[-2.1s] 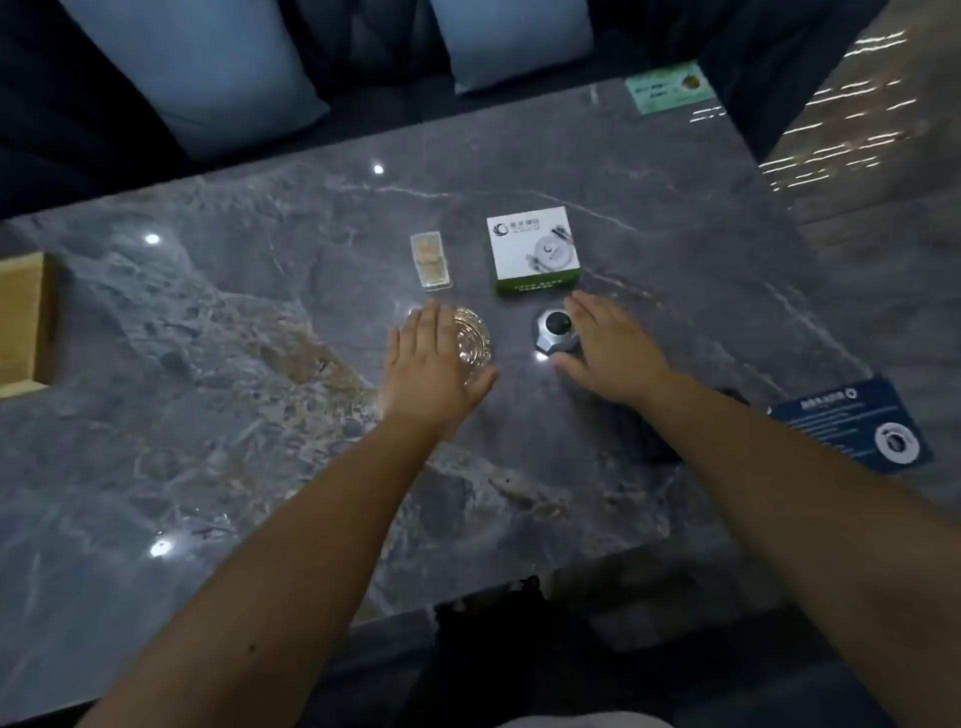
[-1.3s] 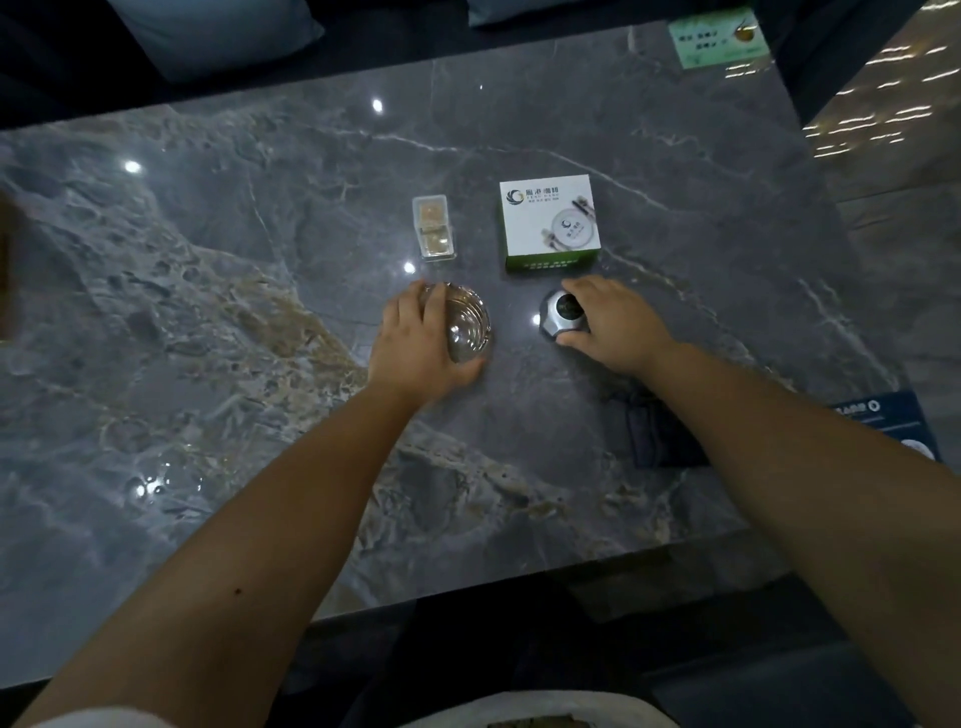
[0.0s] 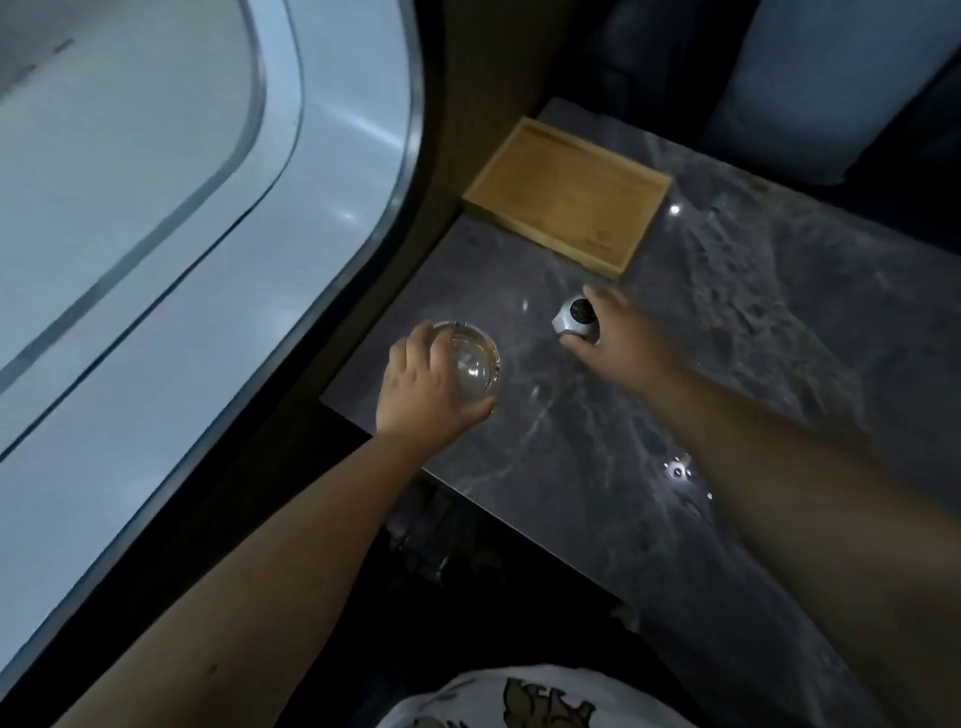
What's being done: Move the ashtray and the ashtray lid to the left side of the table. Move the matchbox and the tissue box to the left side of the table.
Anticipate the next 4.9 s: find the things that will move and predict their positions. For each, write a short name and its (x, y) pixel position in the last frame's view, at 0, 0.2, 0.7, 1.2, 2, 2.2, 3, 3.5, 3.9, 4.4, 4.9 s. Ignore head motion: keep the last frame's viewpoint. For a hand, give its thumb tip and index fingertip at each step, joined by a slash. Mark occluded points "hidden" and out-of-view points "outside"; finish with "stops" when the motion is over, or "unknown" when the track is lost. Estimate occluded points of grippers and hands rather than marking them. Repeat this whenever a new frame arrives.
round glass ashtray: (463, 360) (420, 355) (427, 346) (429, 342) (423, 349) stops
small silver lid with black top: (578, 318) (522, 290) (487, 265) stops
left hand: (495, 403)/(444, 332) (453, 387)/(402, 329) (458, 372)/(412, 329) (467, 370)/(413, 314) (666, 394)/(649, 340) (773, 445)/(772, 382) outside outside outside outside outside
right hand: (564, 336)/(589, 289) (509, 304)/(534, 261) (477, 276)/(496, 236) (475, 278)/(500, 232) (756, 408)/(790, 376) (898, 474)/(935, 448) outside outside outside outside outside

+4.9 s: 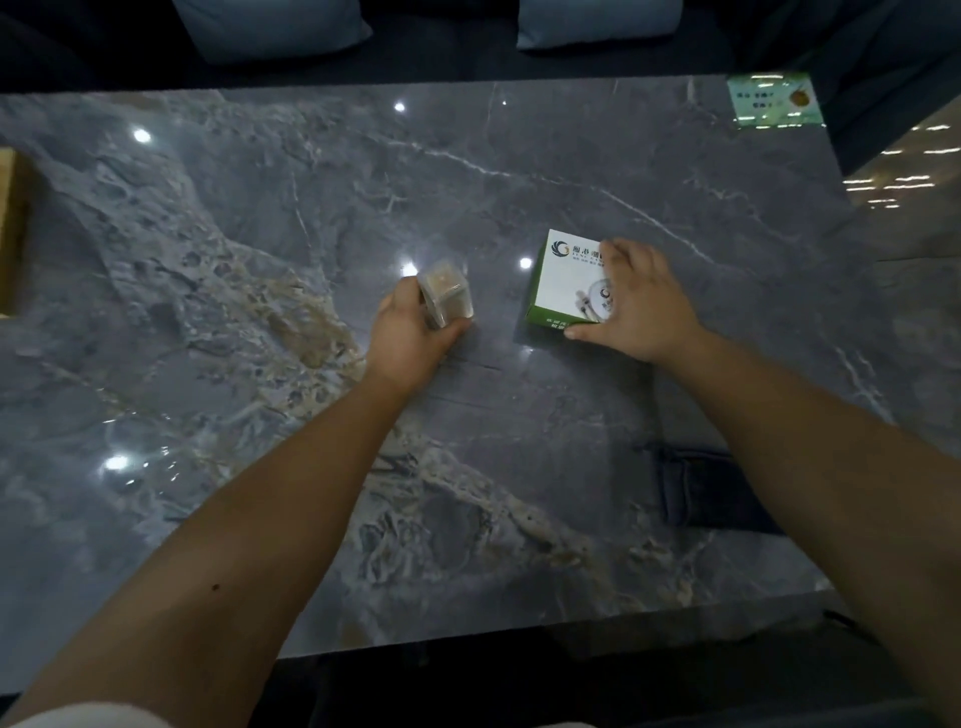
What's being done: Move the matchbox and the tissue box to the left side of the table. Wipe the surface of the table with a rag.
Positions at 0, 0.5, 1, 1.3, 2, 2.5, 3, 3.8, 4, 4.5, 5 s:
clear plastic matchbox: (444, 296) (167, 367) outside outside outside outside stops
white and green tissue box: (574, 281) (347, 274) (38, 371) outside outside outside stops
left hand: (469, 320)/(434, 294) (218, 385)/(161, 369) outside outside outside outside outside (133, 493)/(58, 373) (255, 491)/(208, 375) (529, 488)/(511, 398) (596, 467)/(573, 405)
right hand: (566, 331)/(605, 241) (342, 348)/(358, 222) (14, 453)/outside outside outside outside outside (168, 522)/(272, 366) (323, 513)/(402, 379) (645, 511)/(690, 434) (704, 516)/(718, 451)

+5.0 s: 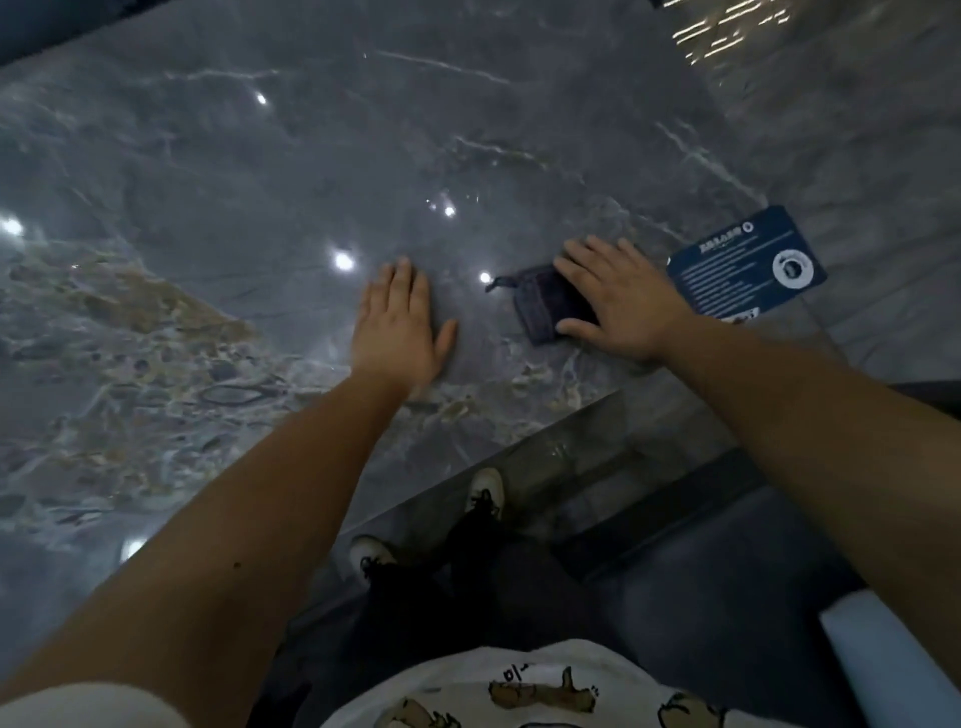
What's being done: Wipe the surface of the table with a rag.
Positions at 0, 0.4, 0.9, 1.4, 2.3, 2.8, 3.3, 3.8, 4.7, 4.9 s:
dark folded rag: (571, 300) (578, 315) (517, 369) (55, 367) outside (43, 570) outside outside (44, 537) (39, 258)
left hand: (451, 320)/(414, 273) (445, 317)/(412, 275) (352, 368)/(330, 337) outside outside outside outside outside outside outside
right hand: (560, 322)/(563, 260) (561, 369)/(572, 297) (548, 392)/(535, 354) (56, 347)/(73, 323) outside (102, 586)/(57, 565) (10, 452)/outside (14, 253)/outside (81, 498)/(62, 506) (60, 241)/(60, 234)

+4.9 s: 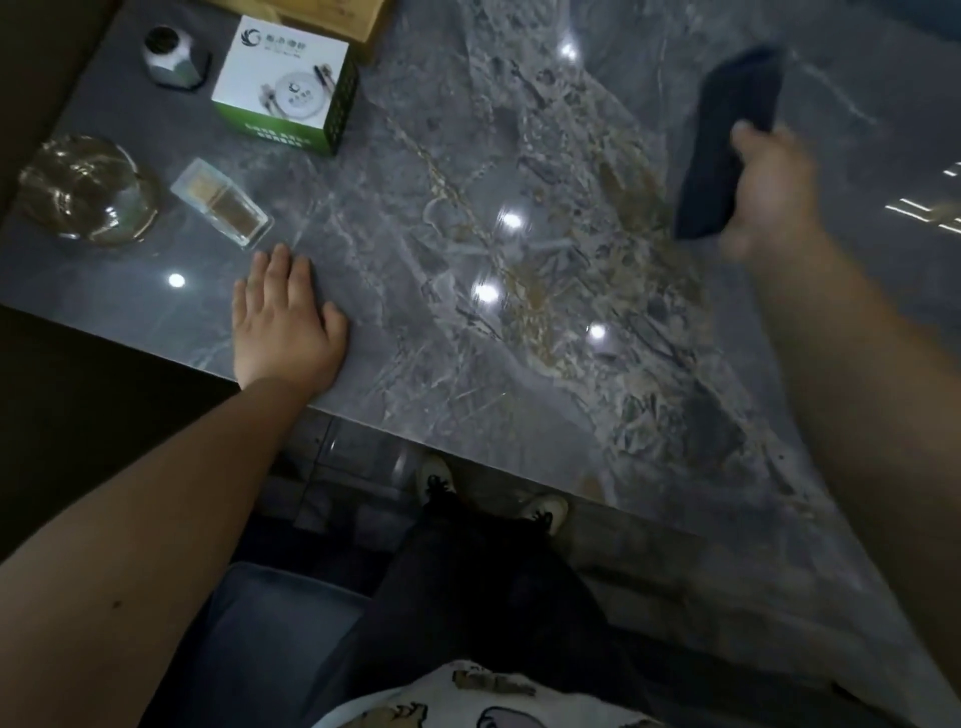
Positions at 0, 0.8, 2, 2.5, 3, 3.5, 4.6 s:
dark folded rag: (728, 143) (562, 352) (579, 403) (805, 352) (686, 396) (825, 440) (407, 355)
left hand: (330, 298)/(296, 256) (329, 302)/(297, 258) (330, 303)/(297, 258) (331, 307)/(297, 261) (334, 305)/(300, 260) (338, 307)/(299, 264) (285, 304)/(298, 266)
right hand: (729, 136)/(720, 127) (539, 390)/(538, 333) (551, 436)/(553, 388) (816, 343)/(802, 332) (653, 419)/(668, 374) (838, 434)/(827, 426) (417, 381)/(419, 356)

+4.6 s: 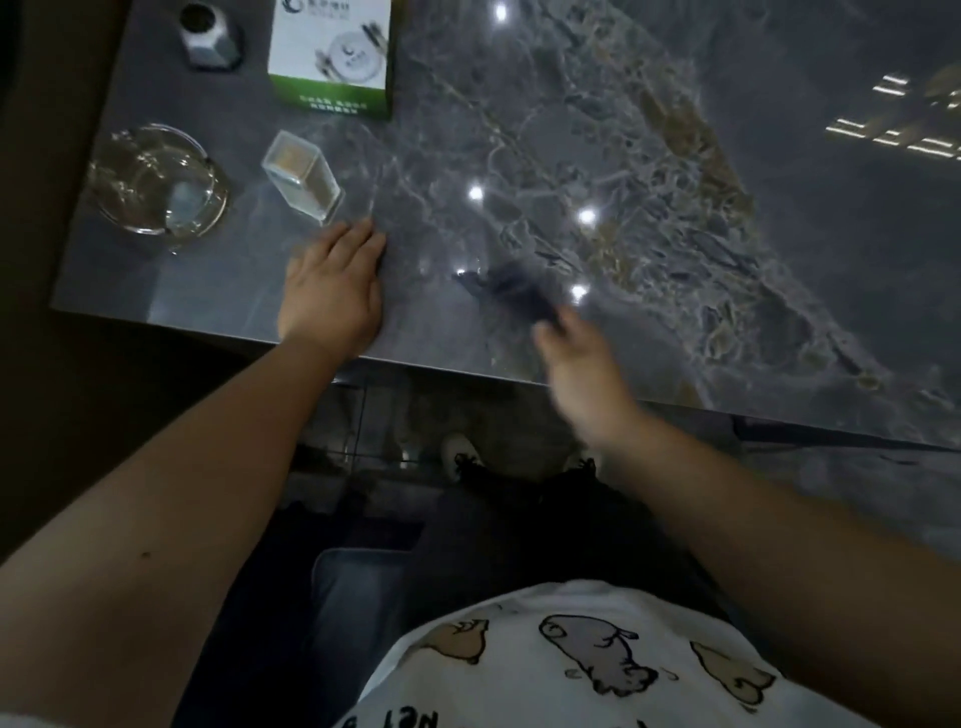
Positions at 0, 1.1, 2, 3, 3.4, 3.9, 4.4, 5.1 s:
dark folded rag: (517, 296) (511, 418) (554, 396) (407, 372) (529, 242) (450, 381) (575, 363) (934, 354)
left hand: (373, 272)/(375, 234) (370, 272)/(369, 230) (371, 273)/(370, 231) (355, 284)/(368, 252) (354, 282)/(370, 248) (353, 280)/(365, 246) (437, 238)/(443, 225) outside
right hand: (533, 317)/(524, 296) (525, 450)/(507, 405) (576, 390)/(568, 368) (421, 376)/(416, 360) (521, 258)/(500, 225) (471, 414)/(426, 386) (595, 369)/(568, 363) outside

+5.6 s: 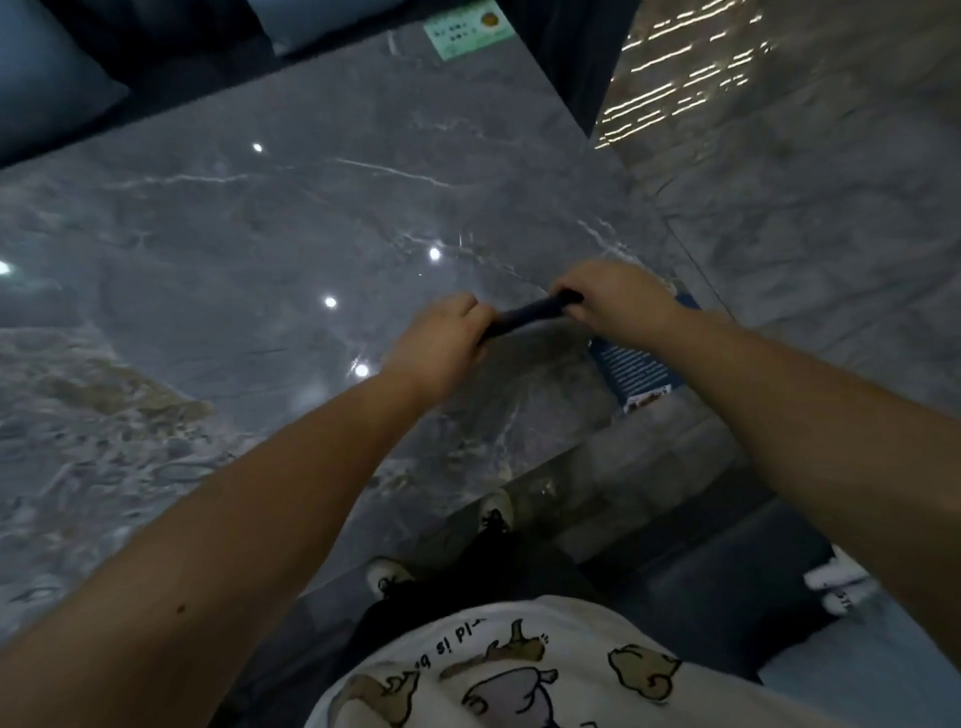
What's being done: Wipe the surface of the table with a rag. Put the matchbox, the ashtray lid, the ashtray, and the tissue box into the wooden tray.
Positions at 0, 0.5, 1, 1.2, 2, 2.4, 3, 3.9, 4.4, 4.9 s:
dark folded rag: (529, 314) (513, 371) (513, 376) (513, 376) hidden hidden hidden hidden hidden hidden
left hand: (483, 341)/(484, 326) (496, 442)/(484, 399) (414, 392)/(380, 348) (332, 421)/(276, 369) outside outside outside outside outside outside
right hand: (570, 307)/(558, 302) (568, 408)/(565, 376) (507, 336)/(507, 300) (402, 365)/(402, 302) outside outside outside outside outside outside

